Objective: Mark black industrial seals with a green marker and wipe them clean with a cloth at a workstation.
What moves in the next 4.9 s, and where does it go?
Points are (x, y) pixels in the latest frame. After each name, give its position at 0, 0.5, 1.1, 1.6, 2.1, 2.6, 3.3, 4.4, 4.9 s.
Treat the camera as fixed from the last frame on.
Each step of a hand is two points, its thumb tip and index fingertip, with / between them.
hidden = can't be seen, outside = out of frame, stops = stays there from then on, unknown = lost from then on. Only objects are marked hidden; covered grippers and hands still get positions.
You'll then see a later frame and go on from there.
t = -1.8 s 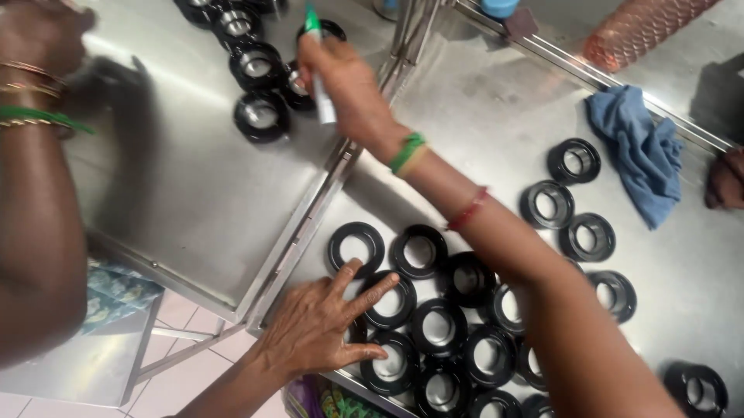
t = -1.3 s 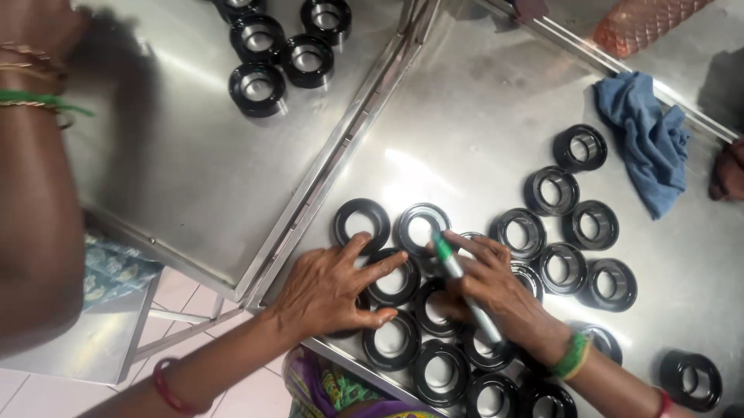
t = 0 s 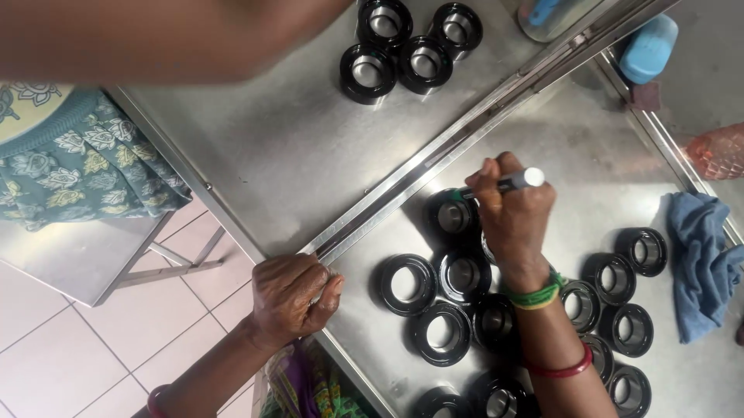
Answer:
green marker: (500, 185) (533, 266) (603, 234) (570, 214) (482, 277) (474, 258) (499, 316) (649, 298) (626, 281)
black ring seal: (406, 284) (406, 284) (406, 284) (406, 284) (406, 284) (406, 284) (406, 284) (416, 279) (423, 272)
left hand: (340, 273)/(323, 288) (338, 275)/(326, 287) (335, 271)/(321, 286) (338, 272)/(329, 282) (342, 275)/(328, 286) (337, 274)/(325, 284) (347, 268)/(329, 283) (450, 321)/(467, 269) (433, 306)/(455, 286)
right hand: (490, 159)/(481, 185) (523, 241)/(507, 264) (610, 210)/(573, 230) (564, 188)/(548, 210) (460, 249)/(461, 268) (457, 243)/(452, 262) (477, 289)/(485, 308) (654, 270)/(618, 286) (611, 249)/(597, 273)

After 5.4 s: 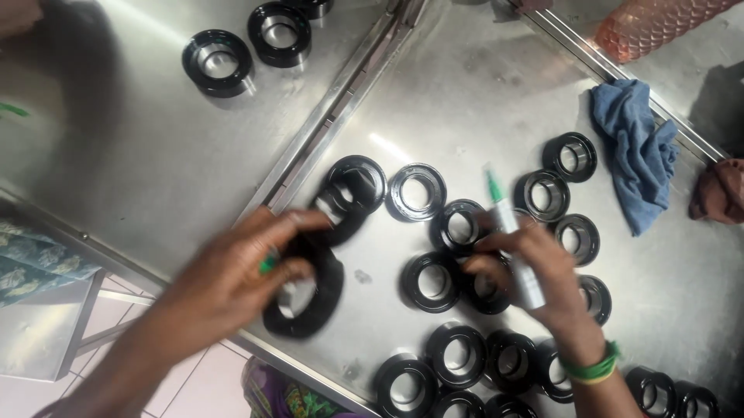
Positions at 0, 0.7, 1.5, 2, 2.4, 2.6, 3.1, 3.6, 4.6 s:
green marker: (513, 238) (470, 241) (394, 84) (231, 15) (585, 147) (638, 199) (562, 188) (444, 206) (596, 245)
black ring seal: (291, 258) (144, 131) outside outside outside outside outside hidden hidden
black ring seal: (302, 296) (190, 183) (135, 1) (135, 1) (135, 1) (135, 1) (135, 1) hidden hidden
black ring seal: (334, 212) (223, 127) outside outside outside outside outside outside hidden
black ring seal: (357, 183) (357, 183) (338, 192) (158, 123) (151, 76) (151, 76) (151, 76) (151, 76) hidden
black ring seal: (416, 192) (416, 192) (416, 192) (414, 188) (411, 185) (386, 182) (150, 134) (244, 103) hidden
black ring seal: (431, 282) (423, 259) (344, 120) (209, 68) (224, 55) (224, 55) (224, 55) (224, 55) hidden
black ring seal: (462, 226) (460, 212) (377, 76) (243, 9) (253, 1) (253, 1) (253, 1) (253, 1) hidden
black ring seal: (571, 157) (571, 157) (571, 157) (571, 157) (571, 157) (571, 157) (558, 147) (399, 169) (353, 173)
black ring seal: (542, 195) (542, 195) (542, 195) (542, 195) (542, 195) (542, 195) (518, 180) (353, 199) hidden
black ring seal: (573, 239) (573, 239) (573, 239) (573, 239) (573, 239) (573, 239) (554, 223) (433, 226) (409, 191)
left hand: (317, 273)/(337, 226) (202, 167)/(216, 139) (322, 220)/(333, 208) (188, 162)/(172, 141) (380, 218)/(391, 208) (376, 205)/(376, 203) (164, 166)/(146, 146) (325, 122)/(312, 111) (378, 196)/(367, 179)
right hand: (468, 268)/(483, 245) (438, 256)/(460, 246) (358, 115)/(375, 89) (235, 39)/(217, 7) (521, 153)/(544, 150) (583, 199)/(622, 204) (509, 215)/(542, 195) (415, 245)/(431, 224) (548, 251)/(578, 247)

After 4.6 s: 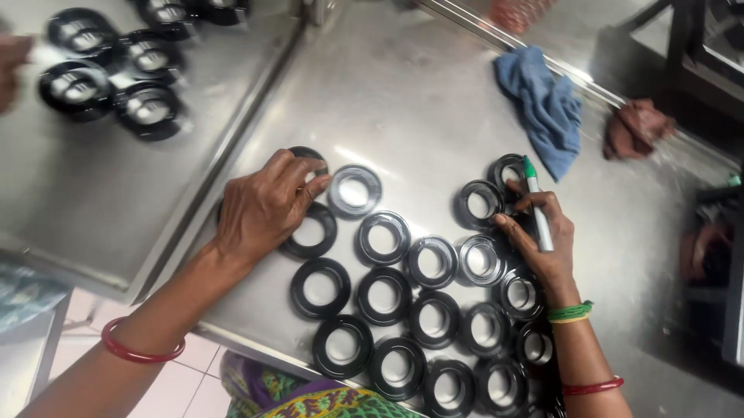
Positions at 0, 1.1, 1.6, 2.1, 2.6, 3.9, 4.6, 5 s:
green marker: (537, 204) (232, 178) (313, 112) (307, 130) (350, 189) (440, 128) (497, 161) (470, 148)
black ring seal: (305, 168) hidden (305, 179) (305, 179) (305, 179) (298, 166) (274, 66) (282, 44)
black ring seal: hidden (251, 219) (248, 222) (154, 208) (119, 167) stops
black ring seal: (309, 230) (309, 230) (309, 230) (309, 230) (309, 230) (322, 228) (289, 124) (323, 85)
black ring seal: (479, 204) (436, 190) stops
black ring seal: (511, 176) (462, 148) stops
left hand: (327, 185)/(316, 170) (254, 258)/(256, 249) (256, 248)/(257, 241) (172, 238)/(168, 223) (270, 197)/(279, 174) (304, 210)/(323, 194) (292, 113)/(300, 95) (311, 76)/(312, 55)
right hand: (498, 217)/(523, 209) (188, 168)/(233, 184) (290, 85)/(307, 122) (279, 112)/(305, 138) (327, 169)/(339, 188) (421, 107)/(420, 134) (498, 137)/(483, 164) (442, 132)/(451, 159)

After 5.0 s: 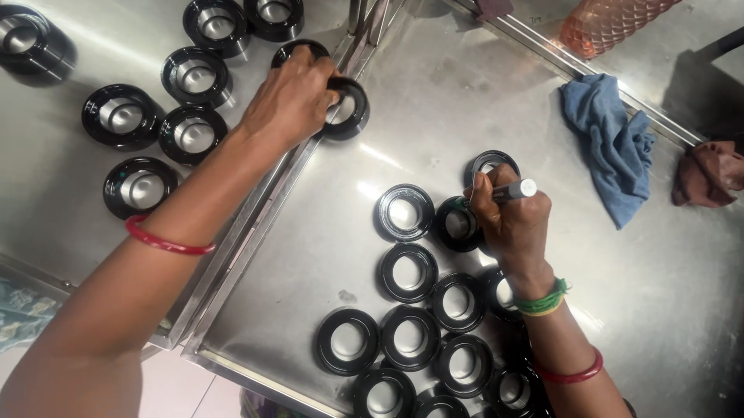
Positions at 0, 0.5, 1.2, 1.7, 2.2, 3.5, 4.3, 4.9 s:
green marker: (505, 193) (514, 194) (545, 144) (616, 190) (562, 207) (475, 279) (454, 249) (477, 278)
black ring seal: (300, 64) (219, 46) (209, 50) (209, 50) (209, 50) hidden hidden hidden
black ring seal: (342, 108) (234, 107) (218, 112) stops
black ring seal: (405, 212) (405, 212) (396, 210) (390, 219) (394, 183) stops
black ring seal: (459, 223) (459, 223) (451, 230) (428, 176) (388, 125) stops
left hand: (329, 96)/(331, 73) (232, 97)/(240, 71) (423, 231)/(438, 224) (401, 185)/(404, 184) (390, 175)/(381, 145) (314, 230)/(313, 211) (315, 226)/(311, 211) (317, 221)/(311, 206)
right hand: (474, 174)/(482, 201) (498, 171)/(494, 195) (538, 119)/(524, 142) (625, 162)/(594, 186) (543, 183)/(539, 210) (456, 257)/(452, 274) (423, 228)/(433, 252) (439, 262)/(468, 244)

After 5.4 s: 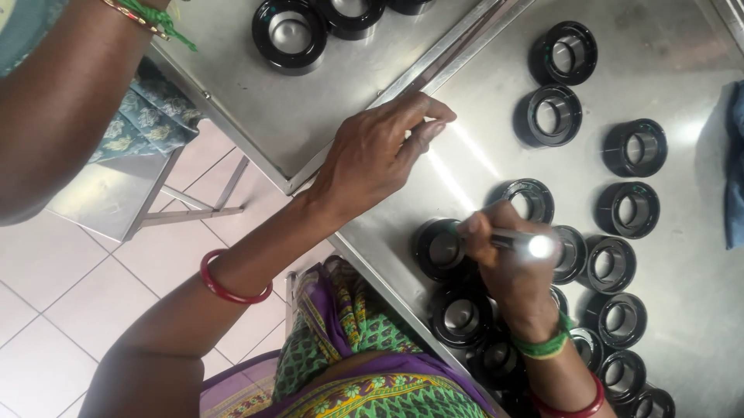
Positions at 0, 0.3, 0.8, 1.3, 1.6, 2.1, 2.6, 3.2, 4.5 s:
green marker: (511, 242) (634, 282) (588, 280) (681, 270) (658, 261) (740, 304) (723, 286) (724, 286) (663, 213)
black ring seal: (628, 209) (628, 209) (628, 209) (628, 209) (628, 209) (628, 209) (628, 209) (628, 209) (585, 188)
black ring seal: (522, 204) (522, 204) (522, 204) (522, 204) (522, 204) (532, 220) (519, 213) (464, 194) (468, 78)
black ring seal: (443, 248) (443, 248) (443, 248) (458, 250) (447, 257) (447, 274) (451, 271) (455, 268) (437, 170)
black ring seal: (512, 275) (512, 275) (512, 275) (512, 275) (512, 275) (516, 280) (507, 272) (520, 235) hidden
black ring seal: (563, 254) (563, 254) (563, 254) (563, 254) (563, 254) (563, 254) (563, 254) (563, 254) (620, 259)
left hand: (441, 129)/(441, 117) (420, 160)/(429, 147) (459, 237)/(459, 211) (449, 257)/(468, 238) (432, 250)/(480, 247) (467, 265)/(492, 265) (469, 261)/(498, 263) (457, 233)/(494, 235) (443, 157)/(465, 103)
right hand: (481, 212)/(482, 229) (639, 263)/(596, 273) (563, 249)/(558, 266) (680, 237)/(642, 260) (643, 231)/(620, 256) outside/(700, 287) (715, 254)/(674, 268) (704, 273)/(705, 268) (638, 247)/(646, 213)

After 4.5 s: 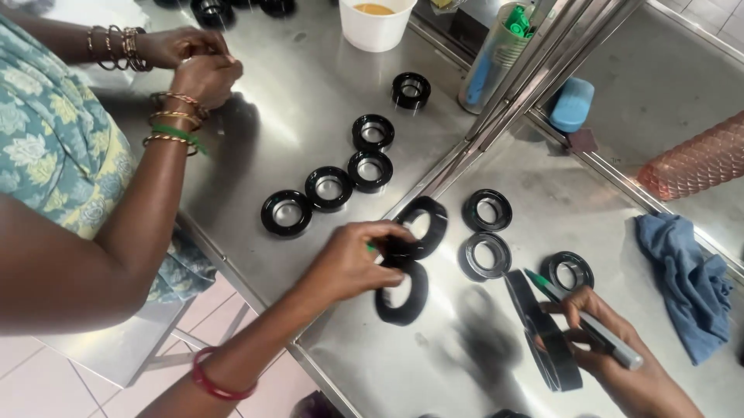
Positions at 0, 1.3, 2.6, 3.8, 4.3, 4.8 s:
green marker: (584, 318) (449, 132) (473, 213) (387, 168) outside outside
black ring seal: (485, 255) (485, 255) (454, 302) hidden hidden hidden
black ring seal: (487, 211) hidden (417, 265) hidden hidden hidden
black ring seal: (567, 275) (567, 275) hidden (365, 188) hidden hidden
left hand: (404, 280)/(415, 244) (331, 135)/(331, 112) (428, 301)/(447, 293) (317, 206)/(316, 198) outside outside/(595, 417)
right hand: (577, 349)/(571, 318) (439, 158)/(438, 131) (446, 239)/(454, 216) (374, 183)/(384, 151) outside outside

